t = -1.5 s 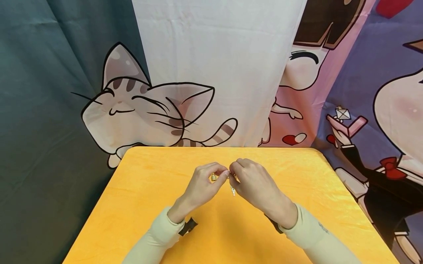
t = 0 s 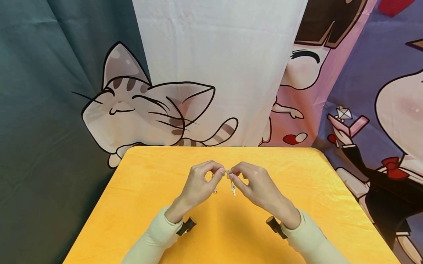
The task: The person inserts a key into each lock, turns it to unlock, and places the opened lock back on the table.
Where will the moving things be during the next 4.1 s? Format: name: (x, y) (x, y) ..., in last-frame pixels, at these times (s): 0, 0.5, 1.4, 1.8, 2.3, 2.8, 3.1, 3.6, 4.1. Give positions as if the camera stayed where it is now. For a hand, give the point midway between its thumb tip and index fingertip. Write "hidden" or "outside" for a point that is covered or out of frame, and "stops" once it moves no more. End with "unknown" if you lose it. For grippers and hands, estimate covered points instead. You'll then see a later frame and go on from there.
small silver key: (229, 172) (228, 172) (245, 168) (253, 167) stops
left hand: (225, 173) (225, 174) (229, 163) (234, 159) (241, 162) (246, 166) (245, 171) (246, 176) (248, 175)
right hand: (228, 178) (229, 178) (247, 175) (255, 174) stops

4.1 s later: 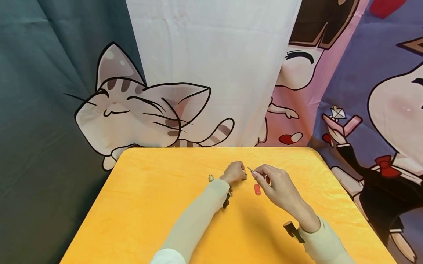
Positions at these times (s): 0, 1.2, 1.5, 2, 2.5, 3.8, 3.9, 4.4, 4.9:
small blue padlock: hidden (248, 160) (246, 159) (243, 158) (238, 160) (228, 163) (227, 164) (222, 167) (222, 170)
small silver key: (251, 169) (254, 167) (253, 166) (251, 166) (248, 165) (233, 170) (232, 170) (230, 174) (230, 175)
left hand: (245, 175) (252, 163) (249, 161) (246, 160) (240, 161) (224, 160) (224, 162) (222, 165) (223, 170)
right hand: (253, 177) (257, 175) (256, 174) (255, 173) (251, 172) (236, 176) (234, 176) (232, 179) (230, 180)

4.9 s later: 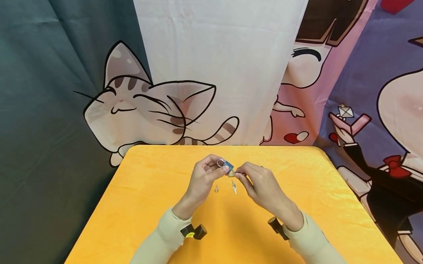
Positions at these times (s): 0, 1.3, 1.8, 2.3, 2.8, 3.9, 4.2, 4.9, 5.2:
small blue padlock: (227, 165) (230, 169) (230, 169) (230, 170) (229, 170) (231, 174) (231, 174) (231, 173) (230, 170)
left hand: (227, 167) (232, 172) (233, 173) (233, 174) (232, 175) (234, 178) (234, 178) (231, 175) (230, 173)

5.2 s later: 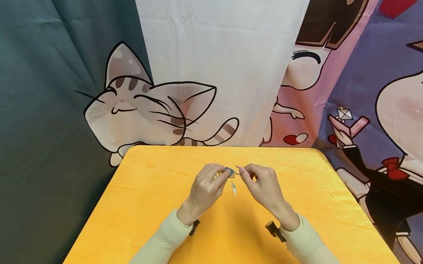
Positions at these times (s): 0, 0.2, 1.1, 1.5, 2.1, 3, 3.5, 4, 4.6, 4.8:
small blue padlock: (230, 171) (229, 171) (230, 173) (235, 175) (245, 178) (251, 180) (250, 178) stops
small silver key: hidden hidden hidden (232, 185) (245, 189) (252, 189) (251, 188) stops
left hand: (230, 174) (229, 174) (230, 176) (235, 179) (247, 182) (251, 184) (250, 181) (250, 179) (250, 172) (251, 169)
right hand: (240, 174) (241, 176) (248, 168) (248, 175) (252, 180) (253, 183) (254, 184) (254, 184) (255, 179) (253, 177)

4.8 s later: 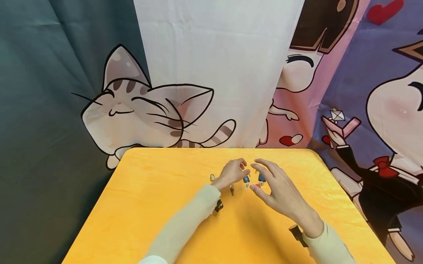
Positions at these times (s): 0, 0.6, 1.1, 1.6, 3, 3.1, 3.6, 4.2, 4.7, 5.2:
silver keys on a ring: (232, 191) (232, 191) (232, 191) (232, 191) (232, 188) (231, 187) (232, 187) (232, 187) (233, 180) (236, 174)
left hand: (248, 169) (232, 163) (222, 166) (216, 167) (215, 172) stops
right hand: (251, 177) (249, 174) (247, 170) (238, 172) (231, 189) (231, 189) (231, 190) (231, 189) (233, 182) (236, 175)

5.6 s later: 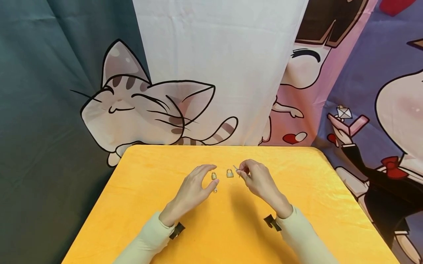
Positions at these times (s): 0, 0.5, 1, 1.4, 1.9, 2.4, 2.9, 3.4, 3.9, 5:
silver keys on a ring: (237, 171) (235, 174) (229, 179) (228, 180) (228, 181) (228, 181) (231, 180) (243, 176) (250, 176) (252, 177)
left hand: (217, 174) (220, 174) (224, 179) (224, 181) (224, 181) (224, 181) (224, 178) (224, 168) (228, 163) (233, 168)
right hand: (239, 173) (236, 176) (231, 182) (230, 185) (227, 185) (225, 187) (231, 184) (243, 182) (251, 183) (252, 185)

